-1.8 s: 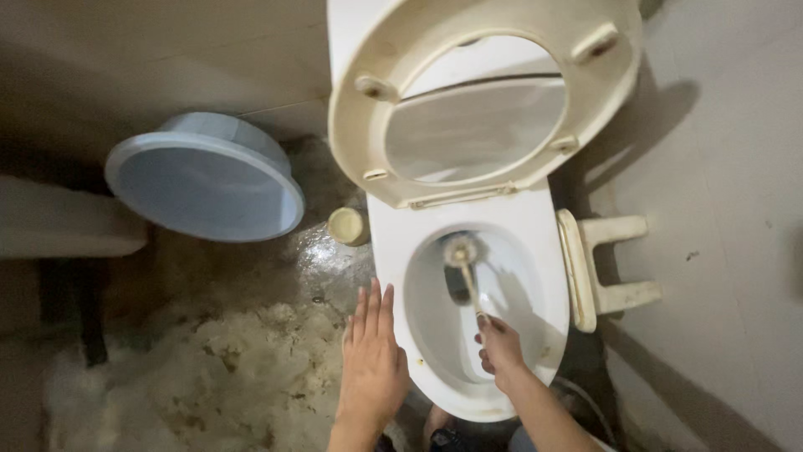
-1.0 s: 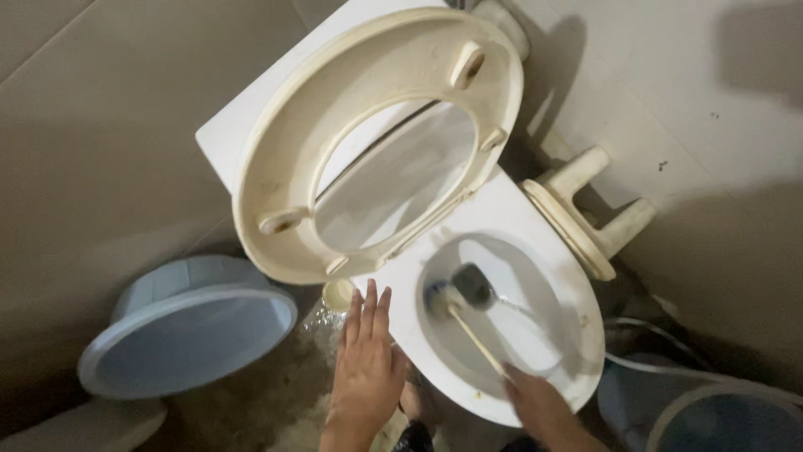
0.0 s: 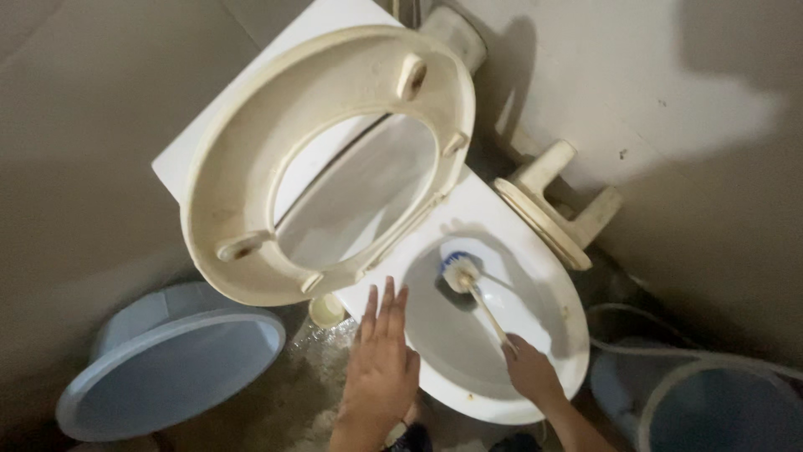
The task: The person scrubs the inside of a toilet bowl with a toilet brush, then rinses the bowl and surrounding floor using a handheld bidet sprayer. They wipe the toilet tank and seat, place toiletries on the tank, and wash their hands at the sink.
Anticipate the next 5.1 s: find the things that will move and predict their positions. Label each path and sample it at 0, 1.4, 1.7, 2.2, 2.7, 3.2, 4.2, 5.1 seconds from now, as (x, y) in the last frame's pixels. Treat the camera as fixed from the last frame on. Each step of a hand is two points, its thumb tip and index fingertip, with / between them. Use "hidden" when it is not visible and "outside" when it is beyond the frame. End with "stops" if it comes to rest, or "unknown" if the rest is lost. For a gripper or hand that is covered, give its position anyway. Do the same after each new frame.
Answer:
white toilet brush: (482, 304) (473, 260) (479, 266) (478, 263) (487, 278) (488, 277) (483, 260) (484, 270)
left hand: (402, 353)/(397, 284) (438, 322)/(402, 290) (433, 316)/(398, 286) (429, 312)/(391, 286) (428, 310)/(384, 286) stops
right hand: (503, 339)/(508, 330) (501, 271)/(503, 269) (507, 272)/(509, 268) (503, 264)/(506, 262) (512, 285)/(506, 295) (523, 286)/(509, 274) (505, 254)/(511, 252) (495, 264)/(501, 267)

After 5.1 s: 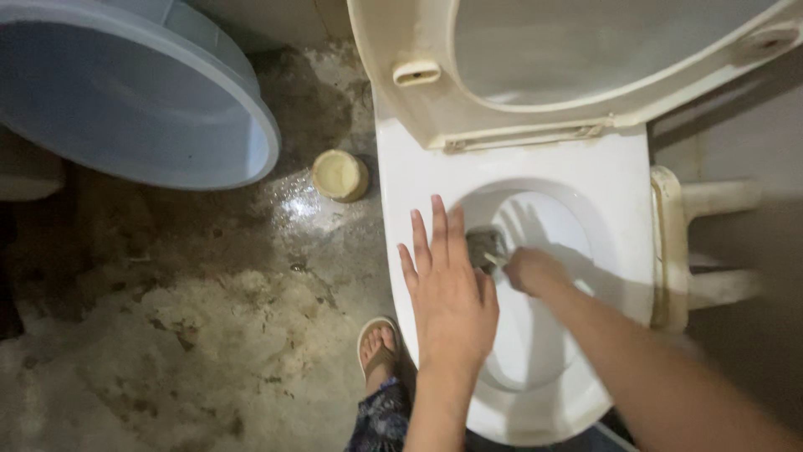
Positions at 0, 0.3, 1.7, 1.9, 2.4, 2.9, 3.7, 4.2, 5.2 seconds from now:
white toilet brush: (494, 260) (507, 261) (500, 319) (499, 334) (568, 310) (579, 263) (537, 263) (498, 270) (476, 255)
left hand: (476, 274)/(448, 205) (481, 268)/(449, 197) (518, 351)/(496, 341) (502, 369)/(490, 364) (440, 376)/(429, 357) (397, 331)/(362, 283) (390, 346)/(365, 297) (396, 333)/(374, 285) (486, 274)/(502, 285)
right hand: (511, 264)/(512, 270) (528, 282)/(524, 294) (510, 374)/(514, 351) (542, 405)/(537, 376) (616, 352)/(607, 336) (625, 316)/(628, 301) (581, 309)/(563, 285) (528, 299)/(527, 294) (508, 307)/(497, 305)

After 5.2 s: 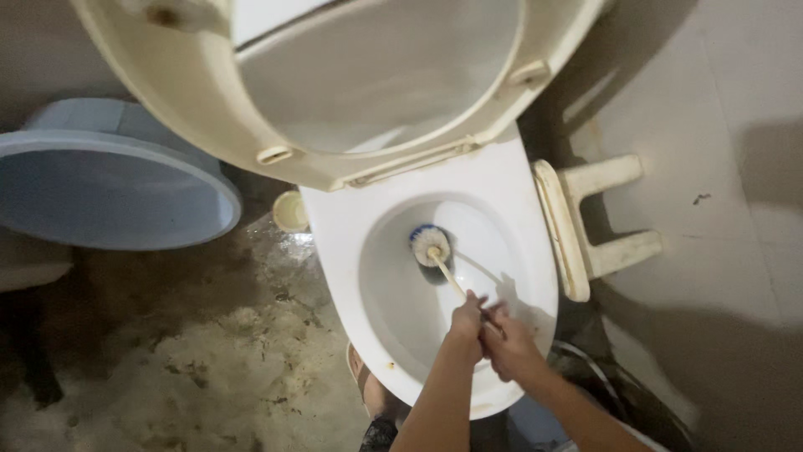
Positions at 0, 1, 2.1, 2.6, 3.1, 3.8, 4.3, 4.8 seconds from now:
white toilet brush: (449, 277) (465, 272) (466, 260) (462, 266) (457, 268) (440, 294) (508, 293) (401, 326)
left hand: (466, 293)/(485, 300) (464, 286)/(475, 293) (455, 283)/(453, 294) (469, 276)/(478, 277) (466, 279)/(474, 285) (449, 320)/(437, 315) (416, 336)/(397, 316) (374, 347)/(360, 325)
right hand: (479, 322)/(473, 322) (480, 292)/(474, 294) (465, 285)/(454, 288) (484, 281)/(481, 285) (472, 293)/(468, 295) (452, 354)/(453, 355) (537, 335)/(532, 326) (420, 359)/(423, 362)

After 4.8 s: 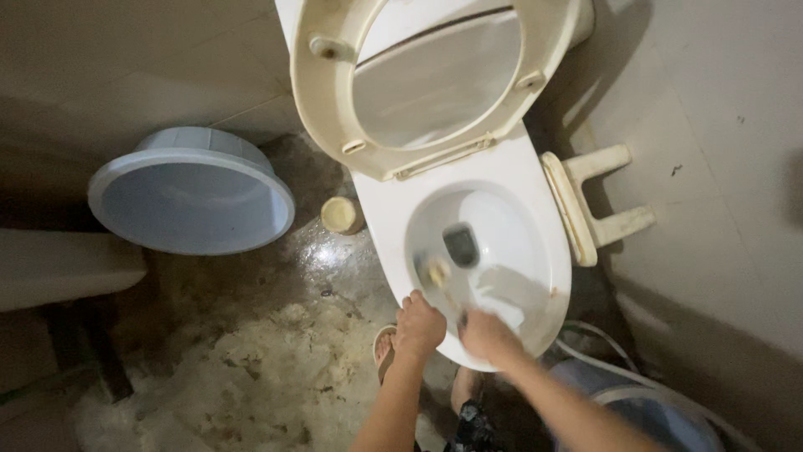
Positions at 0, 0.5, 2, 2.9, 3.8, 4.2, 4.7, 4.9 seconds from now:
white toilet brush: (449, 298) (502, 268) (564, 235) (504, 242) (517, 247) (510, 251) (492, 252) (498, 252)
white handheld bidet sprayer: hidden hidden outside outside (654, 256) (650, 257) (649, 269) (647, 271)
left hand: (433, 312)/(417, 299) (409, 302)/(390, 283) (571, 278)/(556, 272) (510, 269)/(507, 272) (497, 279)/(491, 267) (486, 279)/(482, 267) (480, 272)/(473, 272) (488, 275)/(480, 275)
right hand: (469, 320)/(471, 325) (510, 280)/(508, 281) (659, 437)/(658, 421) outside (628, 267)/(627, 276) (632, 265)/(629, 276) (631, 274)/(627, 287) (627, 278)/(624, 289)

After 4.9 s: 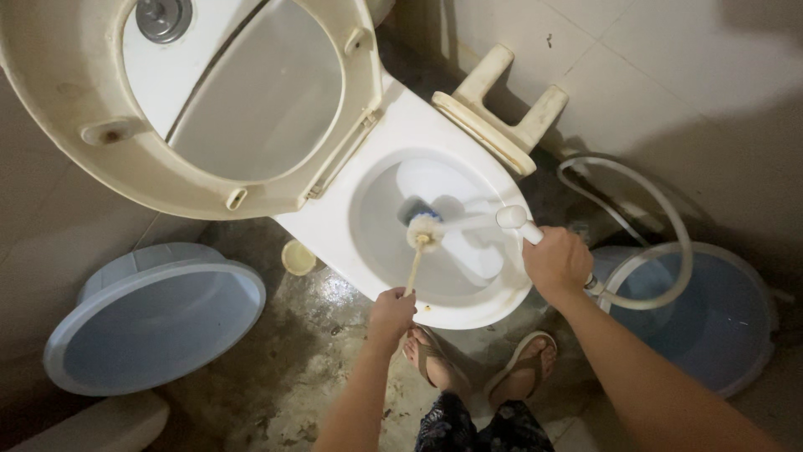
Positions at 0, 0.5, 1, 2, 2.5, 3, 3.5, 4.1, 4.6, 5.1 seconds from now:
white toilet brush: (414, 267) (416, 269) (403, 271) (401, 281) (401, 278) (311, 360) (300, 318) (305, 304) (305, 296) (285, 262)
white handheld bidet sprayer: (528, 230) (532, 228) (533, 251) (531, 245) (529, 252) (485, 273) (399, 299) (398, 297) (381, 305) (382, 301)
cream toilet brush holder cup: (299, 257) (299, 257) (299, 257) (299, 257) (299, 257) (299, 257) (299, 257) (299, 257) (318, 290) (296, 254)
left hand: (412, 297)/(412, 295) (408, 299)/(406, 291) (396, 300)/(384, 311) (402, 325)/(389, 294) (394, 312)/(392, 303) (332, 396)/(335, 377) (323, 340)/(312, 322) (329, 324)/(327, 321) (315, 302)/(316, 305) (282, 260)/(279, 267)
right hand: (528, 235)/(534, 244) (531, 232)/(537, 241) (529, 253)/(535, 258) (523, 250)/(534, 257) (516, 247)/(528, 261) (474, 272)/(484, 296) (404, 302)/(419, 306) (402, 304)/(422, 311) (383, 304)/(401, 304) (384, 300)/(402, 303)

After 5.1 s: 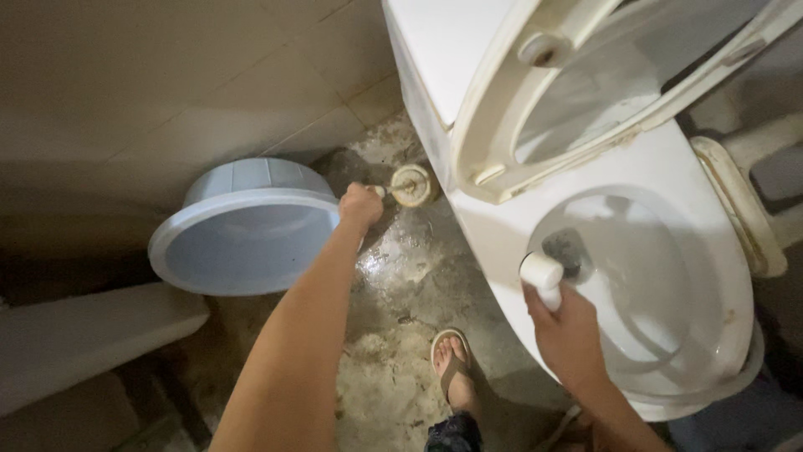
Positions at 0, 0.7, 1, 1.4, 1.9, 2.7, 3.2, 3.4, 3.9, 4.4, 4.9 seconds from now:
white toilet brush: (391, 188) (407, 153) (416, 126) stops
white handheld bidet sprayer: (547, 286) (547, 299) (555, 294) (675, 300) outside outside (721, 338) (723, 324) outside (773, 411) (738, 381)
cream toilet brush holder cup: (413, 186) (420, 177) (433, 143) stops
left hand: (377, 186)/(366, 191) (401, 147)/(388, 145) (401, 168)/(377, 154) (418, 212)/(395, 191) (608, 294)/(587, 275) (624, 254)/(608, 236) (562, 270)/(545, 244) (547, 262)/(528, 239) (517, 276)/(500, 247) (500, 308)/(481, 271) (590, 273)/(576, 216)
right hand: (527, 284)/(536, 296) (527, 295)/(534, 300) (536, 291)/(540, 297) (655, 292)/(642, 313) outside/(796, 381) (800, 334)/(799, 332) (723, 345)/(729, 335) (724, 333)/(732, 322) outside (770, 430)/(784, 437) (723, 395)/(729, 409)

